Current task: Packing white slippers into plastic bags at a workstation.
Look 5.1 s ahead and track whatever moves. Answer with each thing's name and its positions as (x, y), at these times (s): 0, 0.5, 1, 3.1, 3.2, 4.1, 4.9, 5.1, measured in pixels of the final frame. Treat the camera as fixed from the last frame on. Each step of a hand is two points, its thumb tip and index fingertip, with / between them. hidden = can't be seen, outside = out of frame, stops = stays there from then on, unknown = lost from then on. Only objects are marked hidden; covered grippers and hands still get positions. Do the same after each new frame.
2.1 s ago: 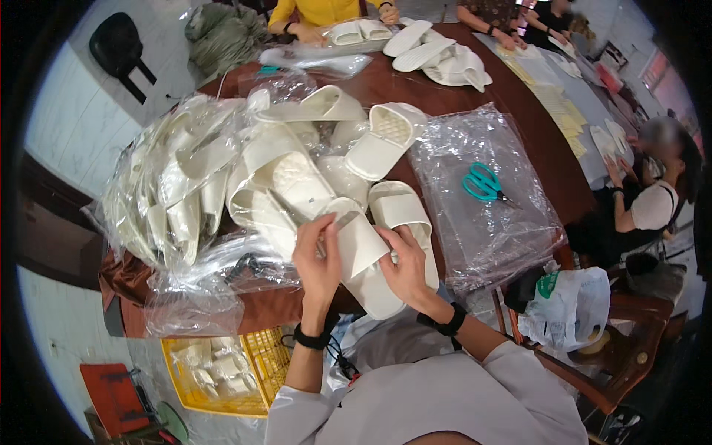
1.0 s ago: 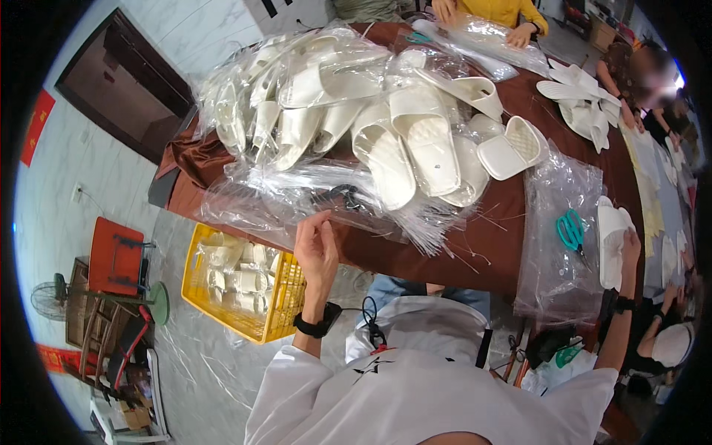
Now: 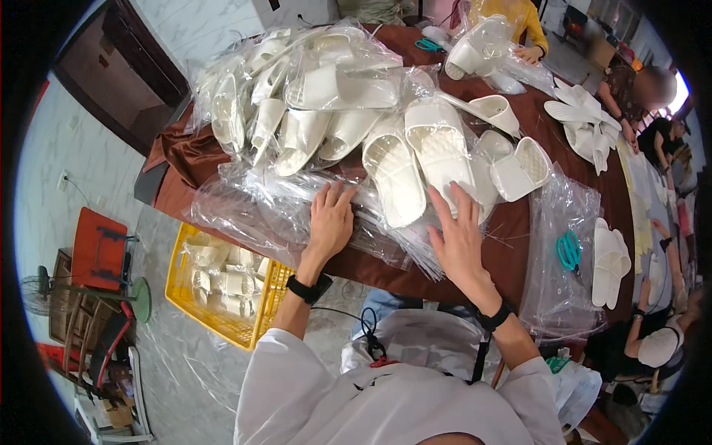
white slipper: (521, 169) (521, 169) (523, 169) (592, 249) (586, 251) (608, 258) (645, 251) (637, 259)
white slipper: (485, 111) (485, 111) (485, 111) (487, 266) (485, 269) (549, 261) (622, 239) (617, 243)
left hand: (348, 207)/(353, 187) (346, 207)/(352, 187) (417, 227)/(427, 196) (487, 266)/(480, 245) (482, 266)/(475, 248) (535, 255)/(532, 240) (614, 248)/(605, 228) (601, 310)/(607, 300)
right hand: (438, 226)/(439, 192) (442, 216)/(434, 198) (515, 186)/(510, 183) (590, 289)/(579, 276) (584, 287)/(573, 275) (591, 290)/(585, 280) (628, 270)/(631, 271) (617, 284)/(631, 281)

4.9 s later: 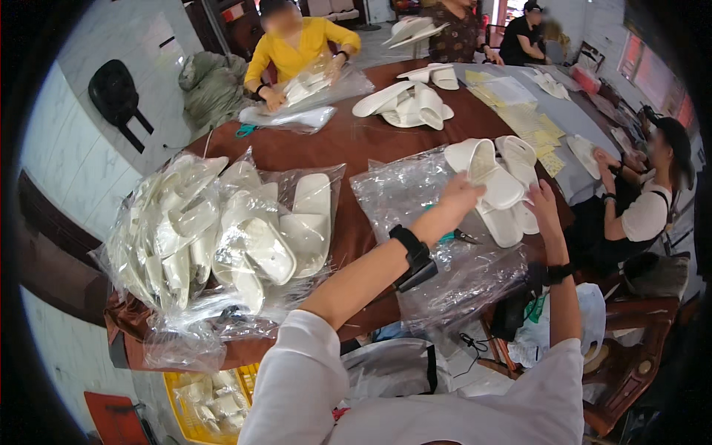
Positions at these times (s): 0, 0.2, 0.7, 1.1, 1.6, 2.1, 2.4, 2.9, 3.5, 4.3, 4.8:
white slipper: (518, 162) (506, 180) stops
white slipper: (485, 172) (462, 195) stops
white slipper: (261, 239) (261, 239) (261, 239) (261, 239) (263, 233) (268, 234) (257, 216) (237, 217) (256, 202) (245, 195) (239, 196)
white slipper: (237, 270) (237, 270) (237, 270) (237, 270) (244, 273) (262, 276) (263, 266) (263, 261) (276, 258) (286, 227) (297, 195)
clear plastic bag: (250, 249) (250, 249) (250, 249) (250, 249) (255, 253) (262, 258) (263, 245) (254, 223) (270, 215) (261, 179) (249, 152)
left hand: (484, 187)/(469, 174) (493, 262)/(501, 244) (329, 341)/(330, 313) (262, 316)/(244, 303) (262, 311)/(266, 305) (304, 308)/(313, 308) (311, 310)/(327, 304) (203, 181)/(211, 174) (269, 147)/(279, 156) (194, 126)/(200, 124) (163, 121)/(168, 120)
right hand: (533, 185)/(542, 181) (530, 206)/(545, 192) (401, 275)/(395, 260) (316, 265)/(322, 258) (311, 231)/(312, 234) (301, 256)/(308, 249) (291, 225)/(291, 220) (267, 186)/(254, 184) (267, 183)/(252, 186) (333, 201)/(335, 205) (331, 142)/(329, 148)

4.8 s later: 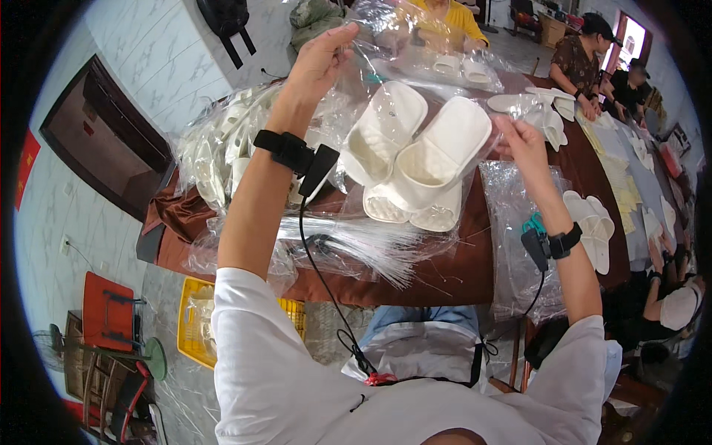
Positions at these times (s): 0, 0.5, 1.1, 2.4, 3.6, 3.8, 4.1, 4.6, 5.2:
white slipper: (383, 131) (373, 159) stops
white slipper: (438, 154) (431, 191) stops
clear plastic bag: (417, 95) (437, 65) (515, 82) (538, 232) (536, 235) (541, 232) stops
teal-handled scissors: (534, 227) (534, 227) (534, 227) (534, 227) (534, 227) (534, 227) (543, 233) (602, 227) (546, 224)
left hand: (349, 25)/(351, 28) outside outside (502, 226)/(492, 190) unknown
right hand: (500, 120)/(491, 124) (500, 117)/(491, 115) (620, 134)/(612, 126) (578, 211)/(580, 215) (583, 231)/(580, 239) (594, 233)/(583, 237) (555, 254)/(556, 247) (610, 250)/(615, 249) (564, 246)/(568, 242)

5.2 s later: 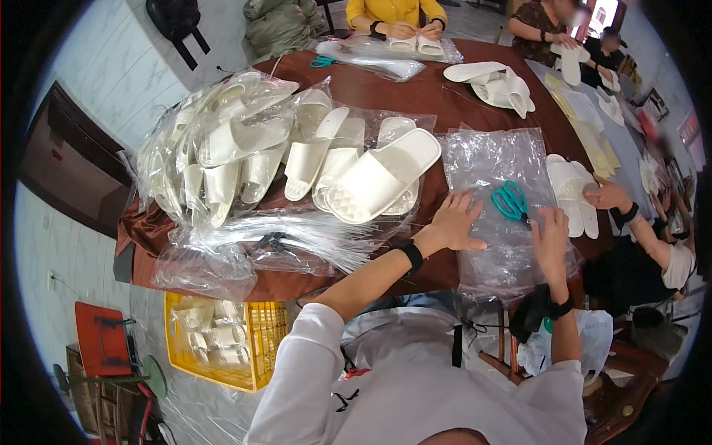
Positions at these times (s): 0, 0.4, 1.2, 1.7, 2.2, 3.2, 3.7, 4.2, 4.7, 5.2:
white slipper: (314, 155) (314, 155) (315, 155) (334, 176) (349, 208) (353, 215) stops
white slipper: (384, 176) (384, 176) (384, 176) (398, 193) (412, 229) stops
left hand: (483, 247)/(479, 202) (465, 232)/(465, 204) (314, 152)/(310, 143) (339, 182)/(334, 170) (372, 246)/(372, 226) (397, 339)/(408, 318) (360, 296)/(356, 289) (362, 293)/(360, 292) (368, 289)/(369, 285) (372, 291)/(371, 287)
right hand: (537, 219)/(542, 215) (469, 257)/(477, 229) (416, 209)/(416, 181) (415, 213)/(417, 198) (436, 264)/(434, 252) (416, 282)/(382, 274) (377, 292)/(377, 288) (373, 294)/(379, 289) (381, 286)/(385, 282) (383, 289)/(385, 285)

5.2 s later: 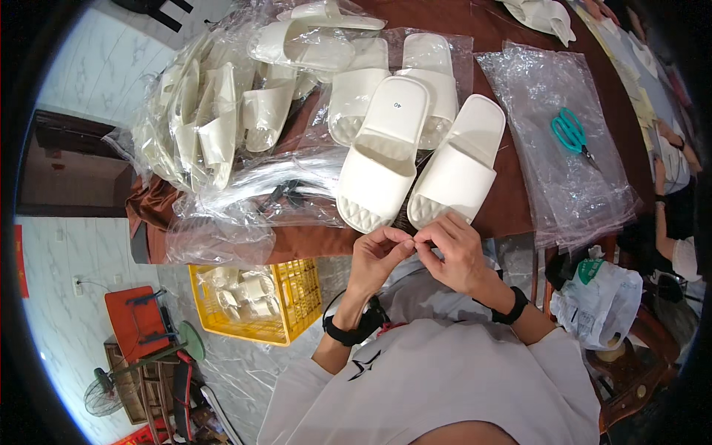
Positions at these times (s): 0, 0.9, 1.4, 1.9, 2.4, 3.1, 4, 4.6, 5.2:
white slipper: (383, 154) (387, 151) (383, 153) (381, 155) (393, 65) (623, 86) (605, 82) stops
white slipper: (457, 162) (459, 165) (451, 169) (445, 174) (488, 139) (631, 140) (620, 125) stops
teal-handled scissors: (571, 133) (571, 133) (571, 133) (571, 133) (571, 133) (571, 133) (560, 127) (575, 186) (582, 159)
left hand: (409, 244)/(409, 238) (375, 217)/(360, 203) (378, 222)/(378, 204) (391, 222)/(395, 209) (368, 138)/(398, 130) (642, 105)/(630, 100) (529, 187)/(529, 162) (521, 211)/(530, 176) (531, 215)/(539, 178)
right hand: (424, 242)/(427, 239) (472, 179)/(476, 158) (445, 191)/(446, 171) (439, 204)/(440, 184) (570, 195)/(578, 175) (554, 202)/(567, 182) (561, 146)/(569, 125) (582, 211)/(573, 190) (577, 179)/(564, 154)

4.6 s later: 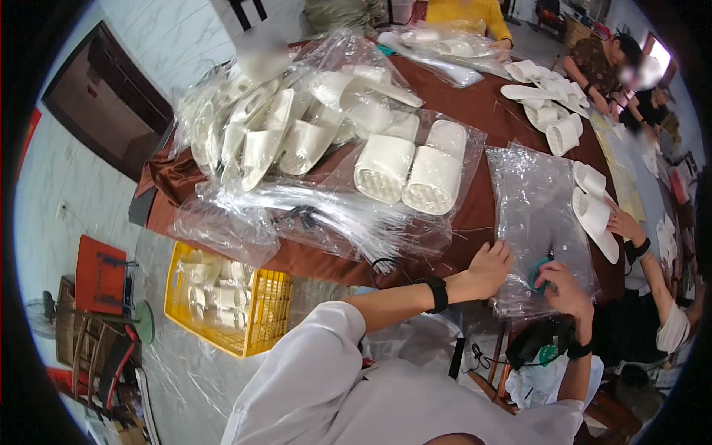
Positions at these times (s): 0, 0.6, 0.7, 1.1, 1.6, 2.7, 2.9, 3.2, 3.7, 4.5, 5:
teal-handled scissors: (544, 269) (555, 246) (558, 247) (553, 253) stops
clear plastic bag: (412, 172) (412, 172) (412, 172) (414, 163) (400, 189) (403, 196) (407, 195) (400, 192) (431, 164) (464, 63) (512, 77)
white slipper: (387, 158) (387, 158) (387, 158) (387, 158) (382, 166) (377, 175) (383, 176) (382, 176) (391, 154) (392, 123) (392, 123)
white slipper: (436, 168) (436, 168) (436, 168) (436, 168) (422, 203) (418, 209) (420, 209) (418, 199) (433, 176) (428, 191) (428, 191)
left hand: (492, 284)/(506, 256) (499, 284)/(511, 255) (484, 279)/(496, 247) (343, 195)/(335, 166) (316, 172)/(317, 157) (405, 140)/(406, 131) (412, 138)/(409, 127) (413, 144)/(398, 135) (397, 101)/(397, 107) outside outside
right hand: (547, 290)/(542, 271) (546, 263)/(539, 240) (542, 261)/(537, 238) (443, 237)/(452, 218) (403, 287)/(402, 272) (472, 201)/(470, 203) (475, 198)/(471, 203) (474, 191)/(476, 195) (497, 152)/(494, 152) (516, 136)/(510, 123) (620, 180)/(617, 176)

